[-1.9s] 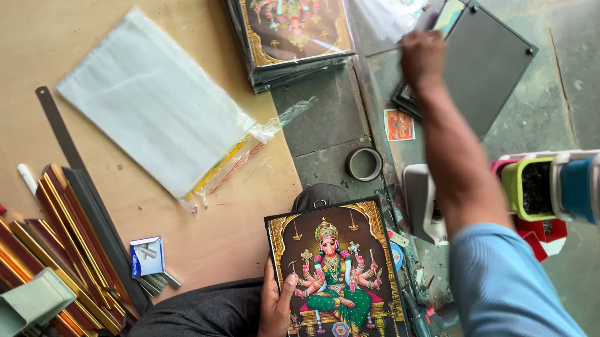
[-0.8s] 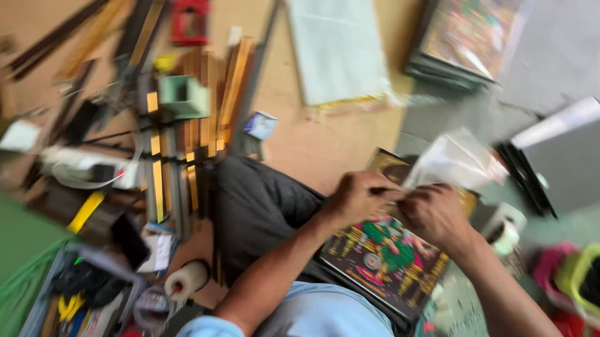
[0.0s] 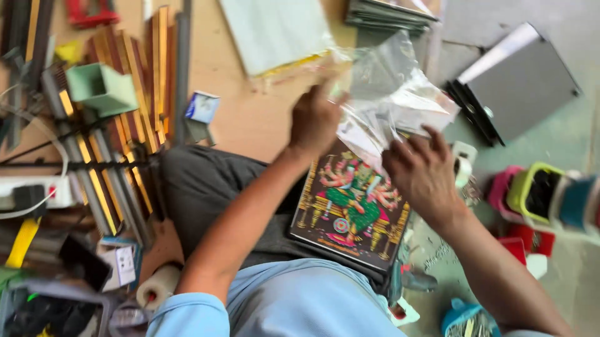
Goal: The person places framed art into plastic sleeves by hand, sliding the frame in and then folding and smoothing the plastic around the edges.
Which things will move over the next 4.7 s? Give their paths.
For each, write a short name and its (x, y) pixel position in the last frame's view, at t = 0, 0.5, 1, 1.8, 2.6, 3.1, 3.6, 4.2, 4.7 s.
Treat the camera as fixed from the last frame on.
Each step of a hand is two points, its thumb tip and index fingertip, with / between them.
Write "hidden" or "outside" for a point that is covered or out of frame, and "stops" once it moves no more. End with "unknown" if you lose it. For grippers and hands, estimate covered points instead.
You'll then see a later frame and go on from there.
framed deity picture: (354, 198) (354, 198) (359, 190) (357, 192) (373, 172) (401, 196) (315, 153) (358, 163) (362, 172)
clear plastic sleeve: (389, 94) (401, 86) (393, 71) (400, 89) (394, 74) (434, 96) (303, 58) (315, 29) (375, 62)
left hand: (342, 104)/(343, 85) (351, 95)/(342, 100) (333, 98)/(338, 109) (317, 101)/(330, 100) (306, 80)/(320, 76) (369, 134)/(384, 116) (244, 96)/(251, 96) (283, 61)/(296, 59) (315, 82)/(327, 84)
right hand: (391, 163)/(390, 157) (448, 120)/(448, 134) (392, 109)/(393, 104) (385, 165)/(420, 143) (452, 167)/(484, 157) (464, 189)/(472, 189) (360, 125)/(393, 107) (343, 234)/(331, 212) (355, 134)/(389, 96)

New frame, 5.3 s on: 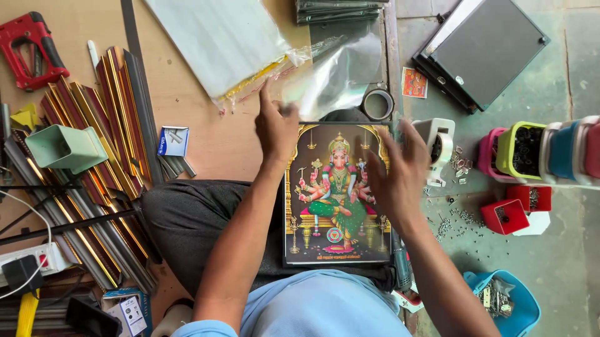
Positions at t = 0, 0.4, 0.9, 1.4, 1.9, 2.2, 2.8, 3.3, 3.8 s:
clear plastic sleeve: (328, 75) (308, 78) (281, 20) outside (339, 52) (342, 65) (337, 67) (325, 63) (323, 60)
left hand: (294, 105)/(269, 77) (275, 78)/(264, 73) (270, 34)/(262, 35) (260, 61)/(249, 63) (288, 97)/(281, 104) (288, 97)/(282, 99) (272, 110)/(266, 112) (263, 118)/(258, 122) (261, 128)/(256, 129)
right hand: (370, 155)/(381, 130) (299, 122)/(293, 106) (289, 78)/(285, 48) (366, 49)/(371, 47) (389, 107)/(395, 106) (390, 121)/(394, 121) (385, 126)/(390, 124) (387, 121)/(394, 122) (390, 120)/(385, 116)

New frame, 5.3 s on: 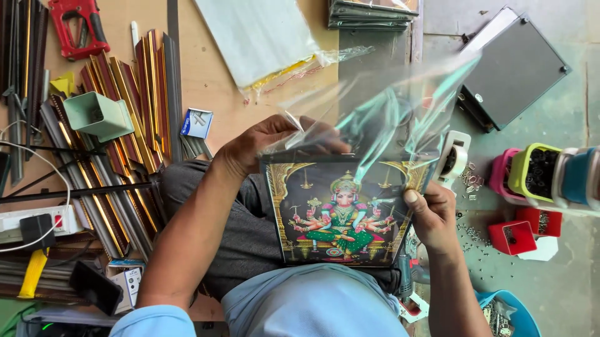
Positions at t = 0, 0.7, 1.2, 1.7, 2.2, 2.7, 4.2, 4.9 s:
framed deity picture: (345, 211) (342, 196) (344, 172) (369, 117) (374, 126) (377, 124) (218, 269) (217, 227)
clear plastic sleeve: (370, 126) (343, 176) (344, 164) (371, 119) (375, 124) (378, 121) (193, 284) (208, 232)
left hand: (296, 135)/(332, 136) (286, 187)/(293, 187) (306, 219)/(307, 204) (333, 158)/(334, 145) (335, 197)/(328, 191) (329, 183)/(326, 183) unknown
right hand: (409, 194)/(402, 188) (397, 204)/(389, 212) (400, 215)/(391, 220) (390, 189)/(382, 191) (398, 183)/(392, 182) (394, 179)/(389, 184) (239, 160)/(226, 162) (294, 153)/(296, 152)

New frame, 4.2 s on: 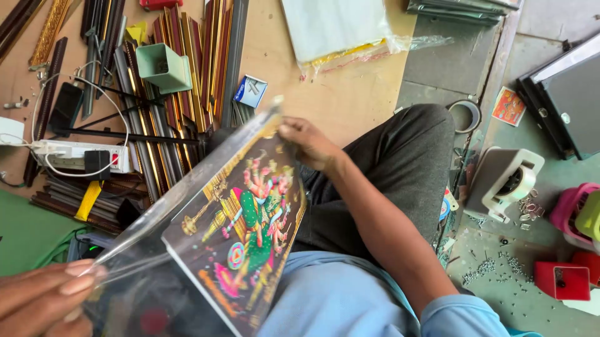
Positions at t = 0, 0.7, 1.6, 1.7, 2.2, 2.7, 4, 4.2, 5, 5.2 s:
framed deity picture: (246, 229) (258, 186) (266, 176) (265, 174) (268, 172) (261, 189) (247, 179) (237, 171) (250, 171) (240, 178)
clear plastic sleeve: (220, 239) (245, 191) (254, 179) (253, 177) (259, 174) (254, 190) (239, 182) (229, 174) (245, 171) (236, 177)
right hand: (281, 129)/(268, 130) (339, 130)/(341, 129) (341, 120)/(337, 121) (341, 119)/(338, 120) (349, 120)/(342, 121) (349, 162)/(341, 161) (255, 184)/(247, 170) (261, 170)/(258, 158) (327, 173)/(326, 152) (326, 222)/(337, 201)

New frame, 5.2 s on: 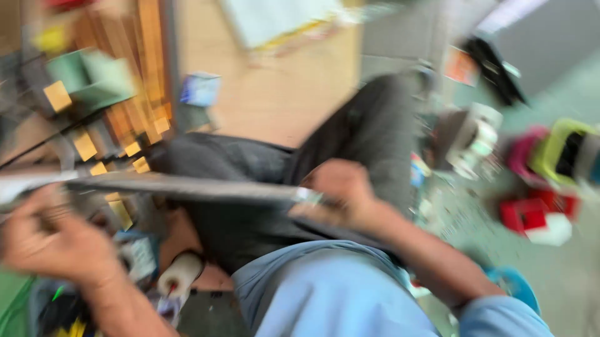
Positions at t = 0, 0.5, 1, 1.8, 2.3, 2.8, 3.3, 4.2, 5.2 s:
framed deity picture: (192, 189) (251, 133) (263, 131) (286, 137) (288, 148) (285, 143) (287, 144) (232, 132) (266, 121)
clear plastic sleeve: (187, 189) (251, 133) (263, 131) (286, 137) (288, 148) (285, 143) (287, 144) (232, 132) (266, 121)
piece of clear tape: hidden hidden (463, 161) (390, 126) (301, 85) (301, 94) hidden hidden hidden
piece of clear tape: hidden hidden hidden hidden hidden hidden hidden (459, 162) (363, 158)
left hand: (59, 191)/(61, 187) (212, 22)/(218, 37) (253, 27)/(255, 31) (282, 27)/(281, 30) (298, 37)/(298, 40) (296, 37)/(294, 41) (285, 36)/(284, 37) (219, 32)/(221, 38) (248, 32)/(246, 33)
right hand: (294, 220)/(302, 196) (466, 168)/(465, 163) (468, 165)/(459, 167) (448, 123)/(442, 128) (303, 83)/(314, 100) (300, 91)/(305, 111) (296, 93)/(317, 93) (464, 165)/(456, 166) (379, 162)/(372, 166)

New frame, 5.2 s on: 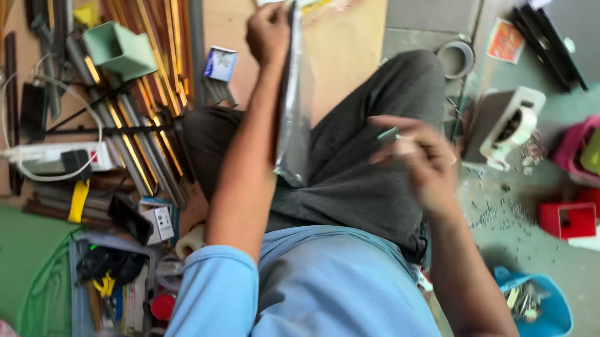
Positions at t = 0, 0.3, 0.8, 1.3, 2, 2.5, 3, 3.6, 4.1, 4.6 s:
framed deity picture: (294, 98) (290, 90) (291, 96) (285, 94) (286, 93) (287, 94) (309, 123) (282, 148) (274, 154) (271, 155)
clear plastic sleeve: (294, 98) (290, 90) (291, 96) (285, 94) (286, 93) (287, 94) (309, 123) (278, 140) (262, 150) (269, 147)
piece of clear tape: (388, 135) (262, 133) (280, 141) (282, 151) (279, 157) hidden hidden hidden hidden hidden
left hand: (281, 4)/(279, 5) (282, 0)/(282, 7) (283, 5)/(283, 9) (282, 6)/(283, 12) (278, 6)/(279, 11) (276, 4)/(276, 11) (268, 9)/(265, 10) (256, 60)/(255, 84) (194, 182)/(197, 74) (252, 127)/(198, 20)
right hand: (404, 139)/(397, 144) (272, 132)/(275, 143) (284, 141)/(286, 152) (284, 146)/(290, 159) (278, 153)/(288, 166) (284, 158)/(302, 167) (324, 124)/(341, 116) (352, 164)/(365, 161) (345, 166)/(352, 158) (339, 159)/(347, 150)

